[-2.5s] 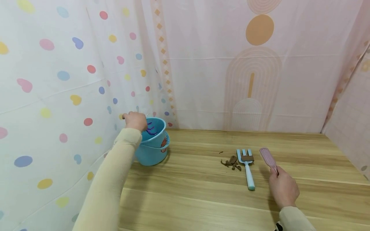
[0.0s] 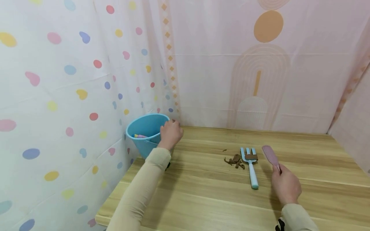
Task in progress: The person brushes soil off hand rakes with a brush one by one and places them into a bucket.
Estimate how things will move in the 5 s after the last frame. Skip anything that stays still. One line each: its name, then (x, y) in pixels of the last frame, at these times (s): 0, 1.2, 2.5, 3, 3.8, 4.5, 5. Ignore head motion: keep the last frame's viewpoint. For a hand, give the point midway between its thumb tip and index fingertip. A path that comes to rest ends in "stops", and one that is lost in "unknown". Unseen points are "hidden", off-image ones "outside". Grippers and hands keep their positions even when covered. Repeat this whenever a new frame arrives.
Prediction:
pink cleaning brush: (273, 159) (274, 155) (277, 157) (277, 158) (274, 156) (246, 152) (243, 152)
light blue hand rake: (251, 164) (251, 164) (248, 164) (246, 162) (233, 157) stops
left hand: (171, 128) (231, 161) (238, 170) (232, 169) (219, 164) stops
right hand: (266, 165) (268, 161) (271, 163) (272, 164) (268, 163) (242, 157) (239, 155)

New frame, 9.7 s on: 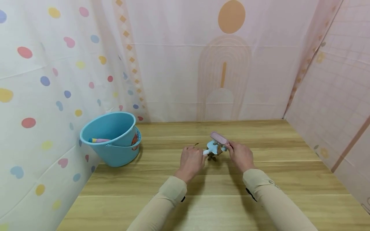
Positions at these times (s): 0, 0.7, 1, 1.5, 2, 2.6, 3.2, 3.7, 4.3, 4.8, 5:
pink cleaning brush: (223, 141) (219, 143) (222, 143) (222, 141) (223, 140) (229, 137) (220, 145) (224, 141) (219, 145) (223, 143) (225, 142)

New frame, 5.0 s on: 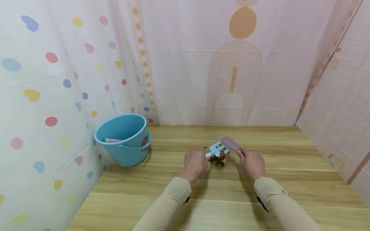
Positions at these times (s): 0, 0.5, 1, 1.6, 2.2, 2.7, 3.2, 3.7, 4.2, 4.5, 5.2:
pink cleaning brush: (234, 146) (223, 152) (227, 149) (234, 145) (223, 150) (226, 148) (227, 147) (228, 146) (229, 144) (242, 145) (231, 146)
right hand: (229, 150) (218, 153) (221, 153) (228, 149) (218, 153) (221, 153) (222, 152) (223, 150) (224, 149) (234, 148) (225, 151)

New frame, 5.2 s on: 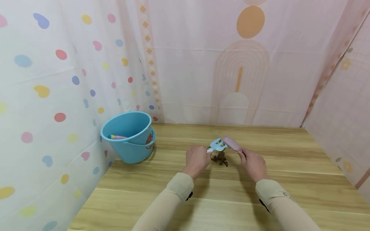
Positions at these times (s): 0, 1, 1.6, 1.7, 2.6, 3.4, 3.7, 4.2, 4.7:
pink cleaning brush: (235, 146) (242, 143) (234, 143) (237, 142) (240, 146) (225, 145) (229, 145) (232, 142) (230, 147)
left hand: (199, 155) (198, 154) (199, 154) (200, 154) (199, 147) (202, 156) stops
right hand: (230, 151) (236, 146) (230, 147) (231, 146) (235, 149) (221, 148) (224, 149) (226, 146) (225, 150)

